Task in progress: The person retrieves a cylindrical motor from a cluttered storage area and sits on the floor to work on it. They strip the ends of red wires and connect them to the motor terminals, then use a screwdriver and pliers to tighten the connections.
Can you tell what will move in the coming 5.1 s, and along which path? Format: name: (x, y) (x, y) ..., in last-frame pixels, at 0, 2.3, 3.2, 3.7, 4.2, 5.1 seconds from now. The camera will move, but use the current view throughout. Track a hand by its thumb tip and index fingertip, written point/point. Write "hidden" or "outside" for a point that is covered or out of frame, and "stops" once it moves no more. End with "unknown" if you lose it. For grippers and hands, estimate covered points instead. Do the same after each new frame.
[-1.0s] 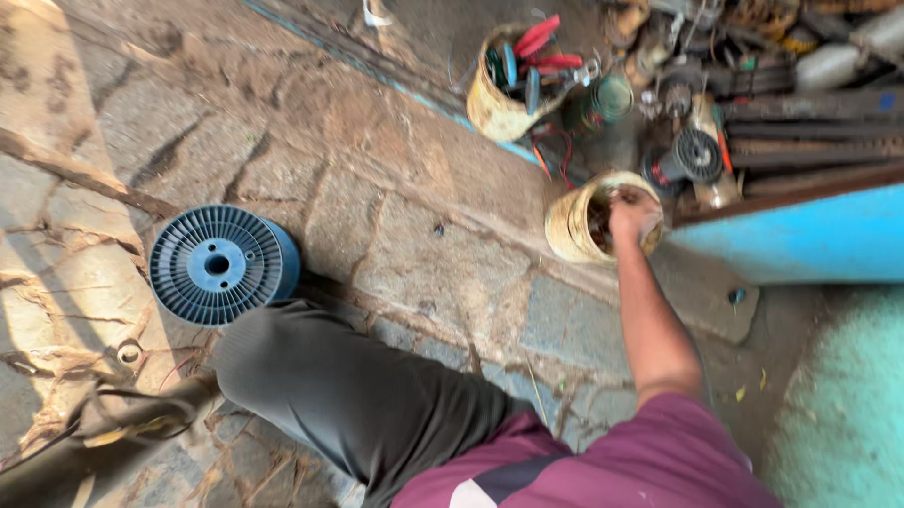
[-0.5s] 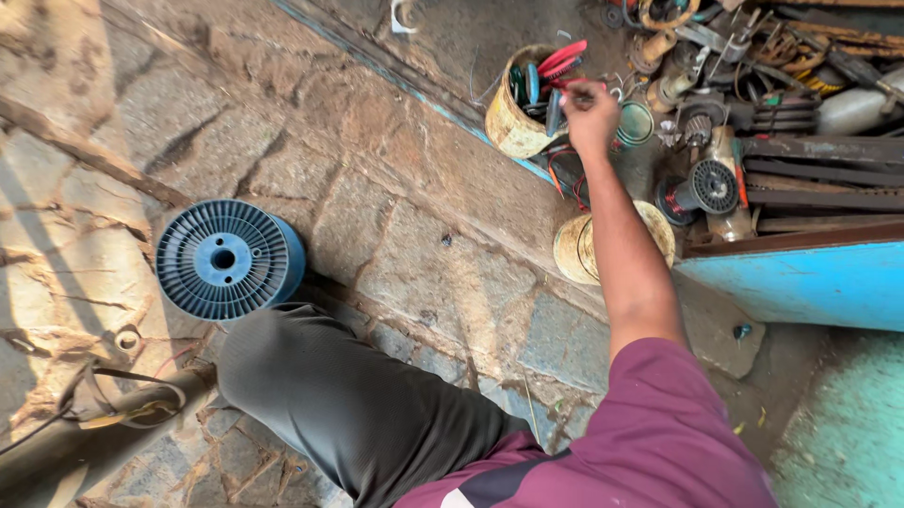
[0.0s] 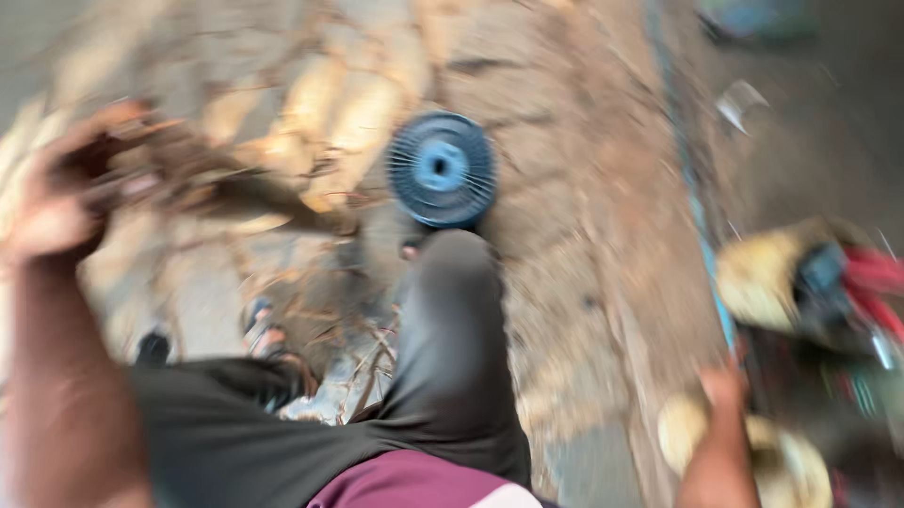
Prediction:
orange test probes with red lead: hidden hidden (235, 350) (227, 372) (209, 374) (208, 364)
flat motor cable with yellow tape: (254, 223) (237, 285) (176, 337) (182, 330) (186, 330) (192, 332)
left hand: (147, 194)/(131, 119) (239, 327)/(244, 291) (201, 400)/(200, 378) (201, 398)/(202, 379) (209, 398)/(206, 375) (213, 401)/(211, 376)

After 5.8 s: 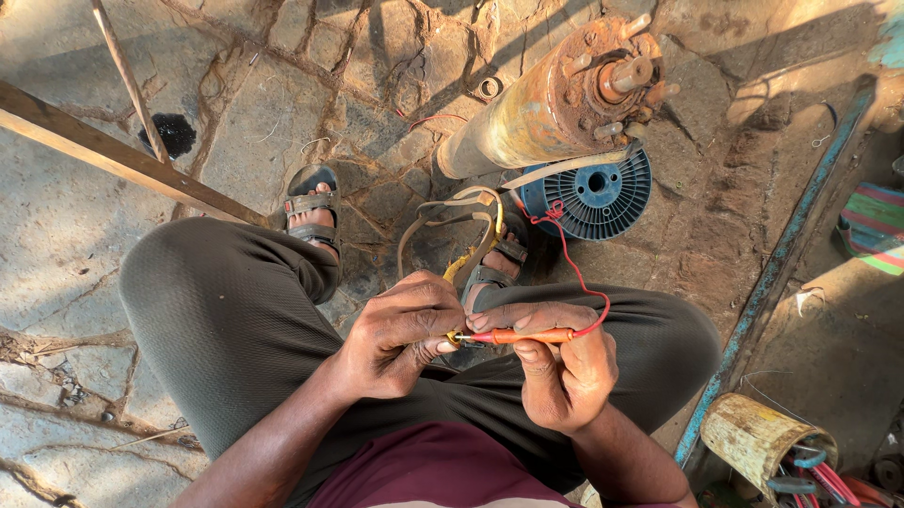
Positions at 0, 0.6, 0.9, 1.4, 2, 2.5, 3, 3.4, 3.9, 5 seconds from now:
orange test probes with red lead: (537, 336) (527, 328) (519, 323) (508, 312) (498, 266) (484, 251) (473, 240) (417, 257) (414, 262) (431, 302)
flat motor cable with yellow tape: (463, 260) (464, 263) (462, 261) (478, 263) hidden hidden (482, 203) (475, 264) (467, 270) (479, 274)
left hand: (456, 348)/(469, 323) (461, 345)/(470, 319) (463, 339)/(473, 315) (465, 340)/(474, 318) (479, 295)/(491, 272) (461, 255)/(455, 264) (444, 290)/(442, 297) (407, 303)/(403, 306) (410, 311)/(410, 312) (440, 339)/(437, 336)
right hand: (521, 336)/(527, 320) (487, 333)/(514, 311) (482, 328)/(500, 312) (479, 329)/(481, 306) (469, 250)/(463, 231) (439, 172)/(440, 139) (507, 253)/(515, 201) (495, 268)/(508, 228) (471, 267)/(467, 250) (648, 284)/(620, 286)

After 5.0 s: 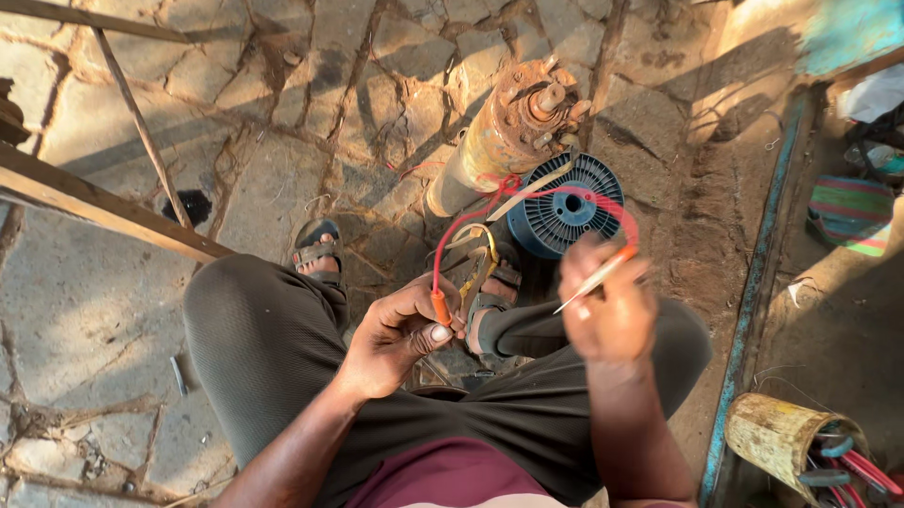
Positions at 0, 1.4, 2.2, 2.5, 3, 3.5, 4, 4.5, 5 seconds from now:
orange test probes with red lead: (441, 305) (469, 301) (471, 300) (463, 289) (455, 286) (439, 277) (441, 280) (469, 284) (511, 285)
flat motor cable with yellow tape: (479, 274) (493, 250) (495, 251) (493, 271) (491, 271) (489, 268) (486, 264) (494, 241) (487, 249)
left hand: (452, 335)/(449, 333) (464, 335)/(467, 333) (462, 334)/(465, 334) (459, 330)/(463, 329) (453, 329)/(455, 328) (444, 320)/(449, 319) (445, 321)/(450, 320) (459, 322)/(457, 320) (464, 315)/(472, 307)
right hand: (627, 266)/(603, 271) (492, 338)/(501, 323) (493, 331)/(499, 321) (521, 320)/(520, 307) (548, 302)/(543, 290) (550, 202)/(557, 189) (563, 214)/(572, 190) (534, 282)/(525, 234) (502, 301)/(497, 289)

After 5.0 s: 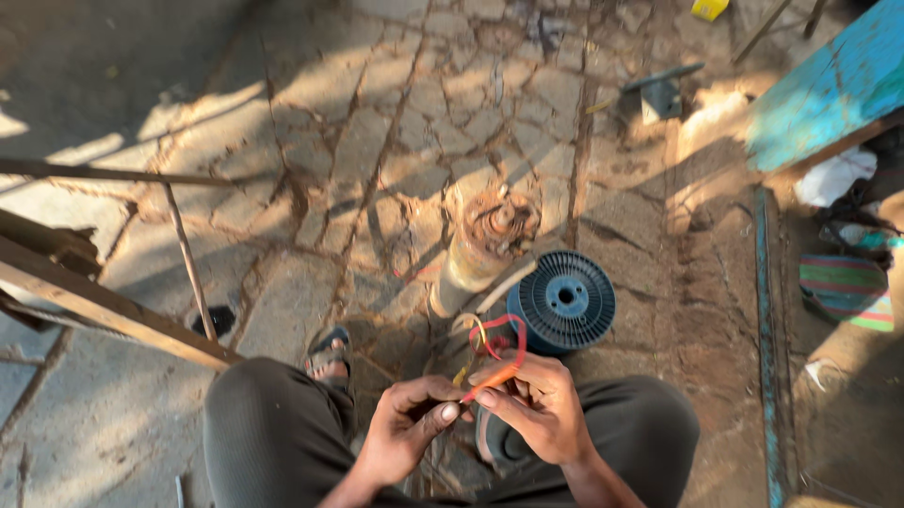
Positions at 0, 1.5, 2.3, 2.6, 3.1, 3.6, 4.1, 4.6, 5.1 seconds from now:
orange test probes with red lead: (494, 378) (507, 434) (502, 439) (497, 431) (482, 414) (450, 412) (460, 413) (466, 412) (464, 401)
flat motor cable with yellow tape: (472, 346) (437, 359) (438, 360) (440, 360) (440, 363) (451, 363) (461, 363) (465, 362) (458, 366)
left hand: (454, 410)/(462, 402) (449, 441)/(459, 415) (449, 439)/(459, 415) (454, 442)/(462, 416) (452, 436)/(456, 410) (435, 424)/(453, 414) (445, 414)/(468, 414) (450, 421)/(471, 427) (448, 418)/(467, 428)
right hand: (486, 394)/(481, 382) (478, 425)/(482, 415) (472, 426)/(474, 415) (470, 425)/(471, 411) (465, 412)/(462, 401) (447, 423)/(444, 406) (458, 421)/(452, 405) (468, 416)/(457, 400) (515, 434)/(527, 420)

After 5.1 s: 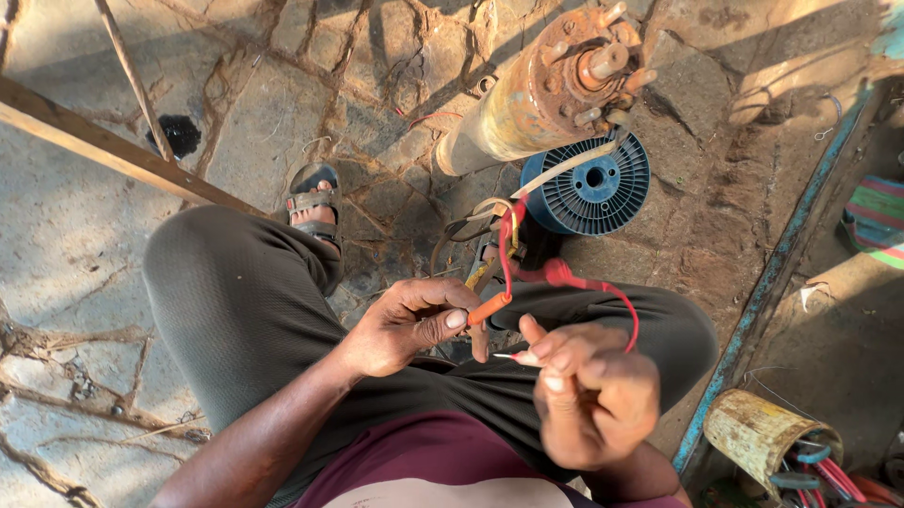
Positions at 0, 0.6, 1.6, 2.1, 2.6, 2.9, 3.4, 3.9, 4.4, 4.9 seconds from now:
orange test probes with red lead: (487, 308) (499, 305) (498, 293) (499, 292) (503, 294) (504, 294) (504, 297) (509, 301) stops
left hand: (463, 322)/(482, 331) (470, 321)/(489, 324) (465, 312)/(485, 317) (467, 312)/(490, 312) (468, 315)/(488, 315) (467, 316)/(485, 320) (470, 316)/(485, 319) (480, 320)/(492, 316) (483, 315)/(499, 309) (481, 316)/(496, 316)
right hand: (549, 362)/(572, 353) (501, 359)/(531, 371) (497, 352)/(519, 359) (498, 345)/(521, 336) (501, 341)/(518, 328) (502, 340)/(519, 329) (500, 345)/(517, 337) (491, 353)/(497, 353) (497, 346)/(502, 343) (534, 327)/(541, 316)

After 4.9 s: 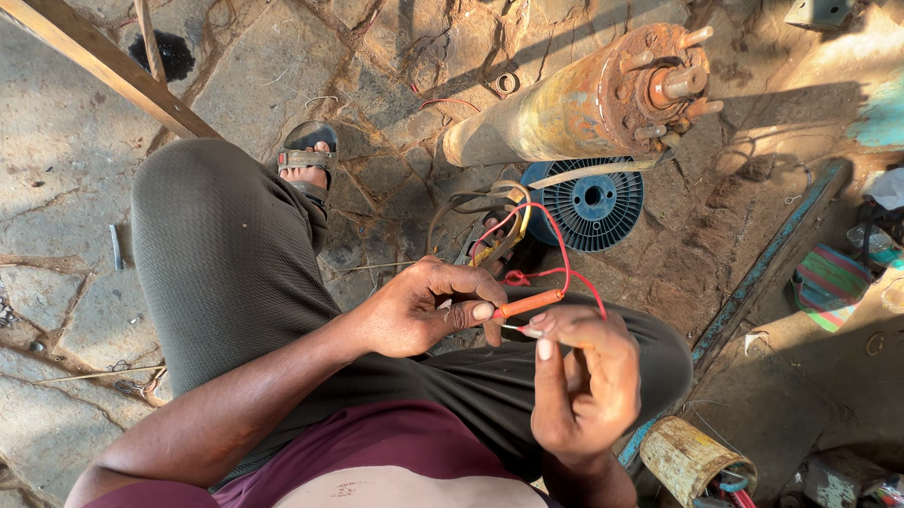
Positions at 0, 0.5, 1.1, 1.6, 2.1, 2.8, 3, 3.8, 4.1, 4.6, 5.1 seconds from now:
orange test probes with red lead: (531, 302) (545, 311) (567, 360) (553, 363) (549, 369) (547, 368) (560, 364) (547, 307) (479, 303) (453, 273) (455, 272)
left hand: (493, 316)/(506, 318) (487, 319)/(503, 326) (466, 356)/(493, 336) (460, 362)/(490, 335) (464, 362)/(489, 335) (468, 351)/(493, 333) (469, 354)/(500, 331) (471, 344)/(485, 317) (479, 327)/(480, 307) (463, 288)/(457, 287) (465, 287)/(460, 283)
right hand: (548, 335)/(560, 326) (524, 315)/(528, 301) (536, 346)/(549, 337) (519, 351)/(534, 344) (511, 353)/(528, 345) (511, 352)/(526, 347) (511, 354)/(537, 344) (516, 329)/(514, 285) (488, 327)/(463, 269) (536, 283)/(547, 219) (540, 288)/(541, 231)

